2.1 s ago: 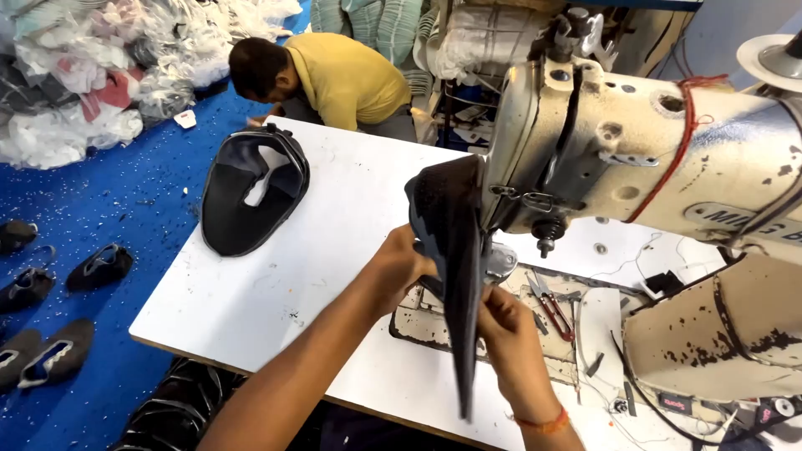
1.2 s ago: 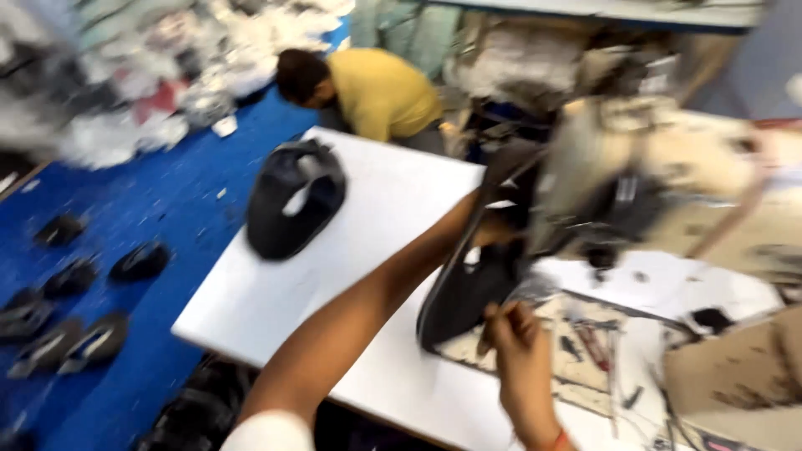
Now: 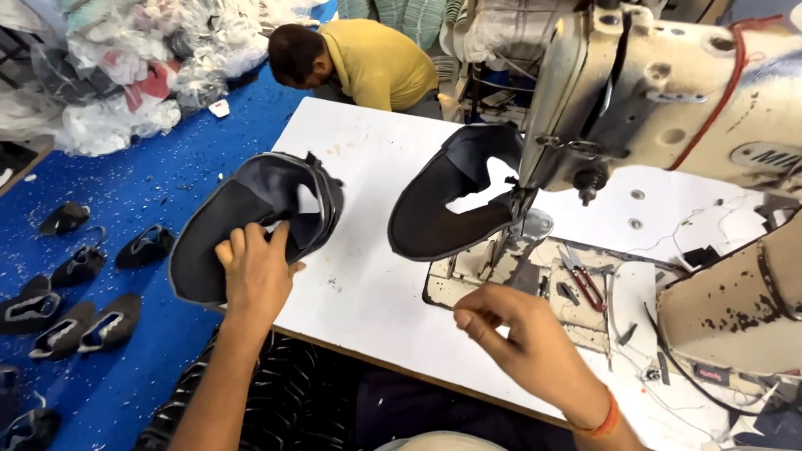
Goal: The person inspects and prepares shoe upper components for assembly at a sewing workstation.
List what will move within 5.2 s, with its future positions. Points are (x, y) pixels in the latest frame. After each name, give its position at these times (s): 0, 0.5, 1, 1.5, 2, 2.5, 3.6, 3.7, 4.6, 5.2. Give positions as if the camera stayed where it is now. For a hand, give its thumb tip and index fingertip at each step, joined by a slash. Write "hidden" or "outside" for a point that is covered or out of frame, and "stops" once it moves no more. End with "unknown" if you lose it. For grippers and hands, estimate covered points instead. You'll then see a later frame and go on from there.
black shoe upper with grey lining: (244, 225) (367, 307) (471, 273) (483, 194) (514, 139) (501, 163) (498, 184) (503, 194) (457, 146) (477, 170)
red-handled thread snips: (581, 279) (581, 279) (581, 279) (581, 279) (581, 279) (581, 279) hidden hidden (584, 302) (599, 275)
left hand: (305, 267)/(286, 224) (362, 383)/(353, 374) (460, 358)/(450, 330) (500, 249)/(500, 264) (516, 206)/(504, 213) (510, 208)/(500, 196) (484, 195)/(492, 205) (489, 202)/(499, 206) (483, 244)/(489, 258) (472, 229)/(477, 197)
right hand: (459, 318)/(461, 316) (443, 299)/(466, 249) (511, 314)/(506, 315) (532, 254)/(537, 285) (521, 238)/(517, 257) (510, 244)/(500, 262) (533, 181)/(533, 180) (538, 179)/(537, 168) (576, 204)/(578, 219) (509, 266)/(495, 277)

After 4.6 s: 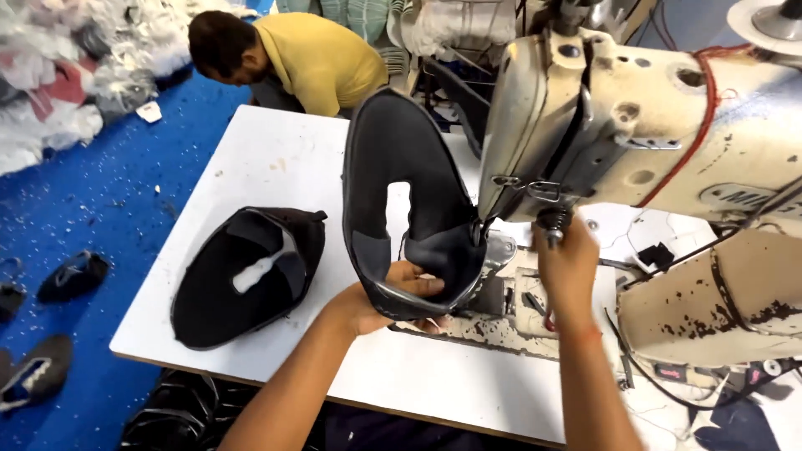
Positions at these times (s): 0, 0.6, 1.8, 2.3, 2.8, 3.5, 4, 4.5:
black shoe upper with grey lining: (407, 207) (448, 217) (463, 236) (475, 238) (466, 258) (440, 249) (463, 228) (458, 233)
red-handled thread snips: (550, 313) (563, 285) stops
left hand: (446, 283)/(454, 293) (433, 266)/(435, 226) (440, 261)/(435, 239) (444, 262)/(446, 270) (443, 270)/(446, 245) (463, 237)/(464, 236) (458, 229)/(468, 233) (469, 215)/(471, 212)
right hand: (538, 222)/(541, 235) (475, 300)/(462, 313) (462, 310)/(462, 316) (470, 305)/(465, 314) (412, 286)/(460, 204) (482, 327)/(480, 350) (501, 312)/(501, 343) (475, 309)/(473, 335)

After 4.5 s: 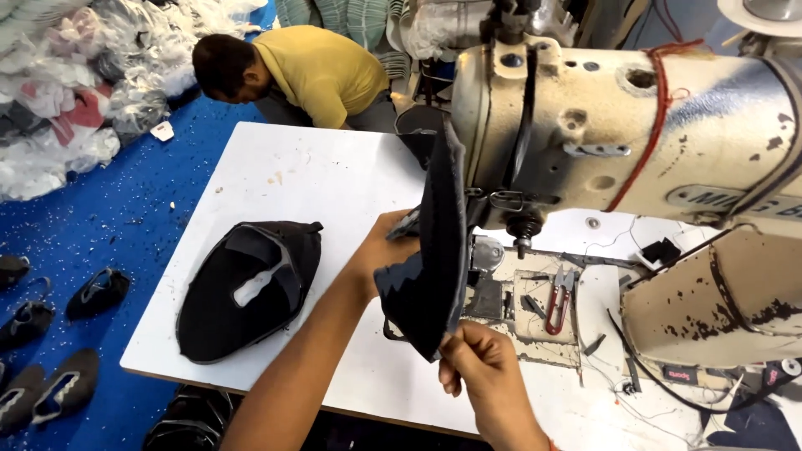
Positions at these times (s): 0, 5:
black shoe upper with grey lining: (429, 257) (410, 236)

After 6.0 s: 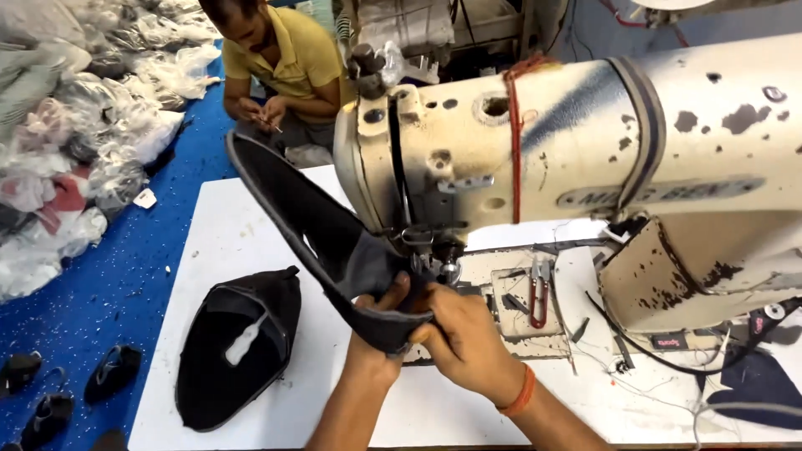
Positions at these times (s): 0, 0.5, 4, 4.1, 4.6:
black shoe upper with grey lining: (345, 251) (334, 270) (357, 343) (359, 349) (373, 344)
left hand: (401, 276)/(388, 302) (392, 327)/(382, 323) (425, 355)/(408, 353) (428, 357)/(407, 356) (425, 366)/(407, 357)
right hand: (407, 332)/(425, 320) (443, 375)/(429, 360) unknown

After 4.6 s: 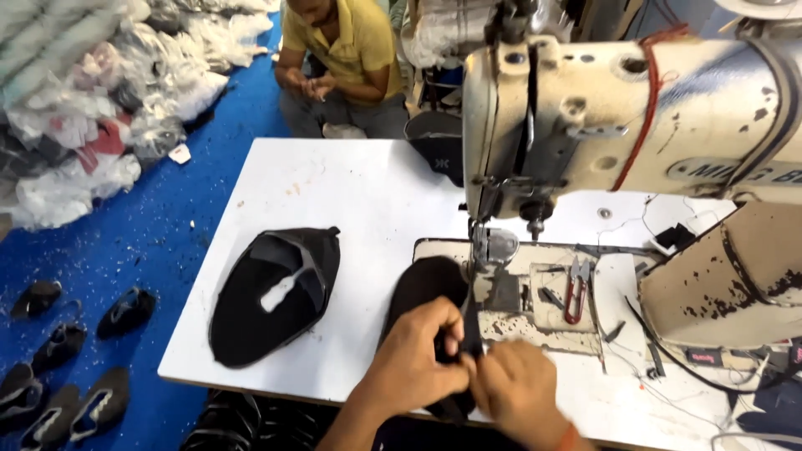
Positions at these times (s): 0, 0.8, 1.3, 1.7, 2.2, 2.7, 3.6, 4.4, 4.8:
black shoe upper with grey lining: (429, 307) (392, 294) stops
red-handled thread snips: (576, 291) (576, 291) (576, 291) (576, 291) (564, 268) (570, 263) (540, 276) (497, 254) (517, 256)
silver metal bobbin cover: (501, 246) (490, 245) (503, 330) (504, 349) stops
left hand: (461, 344)/(446, 331) (470, 267)/(461, 244) (465, 250)/(459, 253) (421, 269)/(416, 276) (468, 239)/(456, 209) (444, 219)/(456, 198) (468, 220)/(465, 227) (466, 223)/(459, 231) (452, 219)/(452, 222)
right hand: (465, 345)/(490, 361) (507, 263)/(494, 246) (505, 334)/(499, 323) (525, 323)/(524, 305) (558, 280)/(576, 284) (562, 276)/(574, 273) (527, 273)/(535, 272) (483, 265)/(502, 270) (503, 264)/(530, 264)

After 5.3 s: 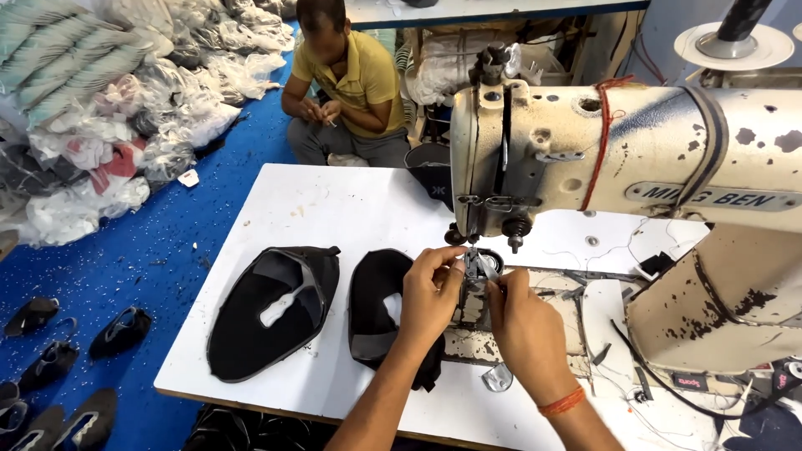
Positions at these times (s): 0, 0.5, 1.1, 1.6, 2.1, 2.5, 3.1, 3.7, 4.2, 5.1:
red-handled thread snips: (485, 272) (494, 280) (488, 271) (479, 272) (493, 284) (488, 275) (504, 288) (513, 293) (482, 271) (517, 290)
left hand: (462, 263)/(463, 253) (473, 263)/(473, 252) (465, 257)/(463, 263) (462, 257)/(459, 261) (451, 259)/(453, 268) (449, 257)/(453, 263) (479, 271)/(473, 250) (468, 264)/(471, 270) (458, 257)/(458, 263) (423, 261)/(421, 266)
right hand: (489, 288)/(508, 291) (495, 302)/(518, 296) (488, 292)/(512, 289) (480, 293)/(497, 295) (491, 296)/(515, 294) (488, 291)/(512, 296) (497, 310)/(519, 301) (508, 308)/(530, 303) (482, 292)/(508, 293) (515, 303)/(529, 302)

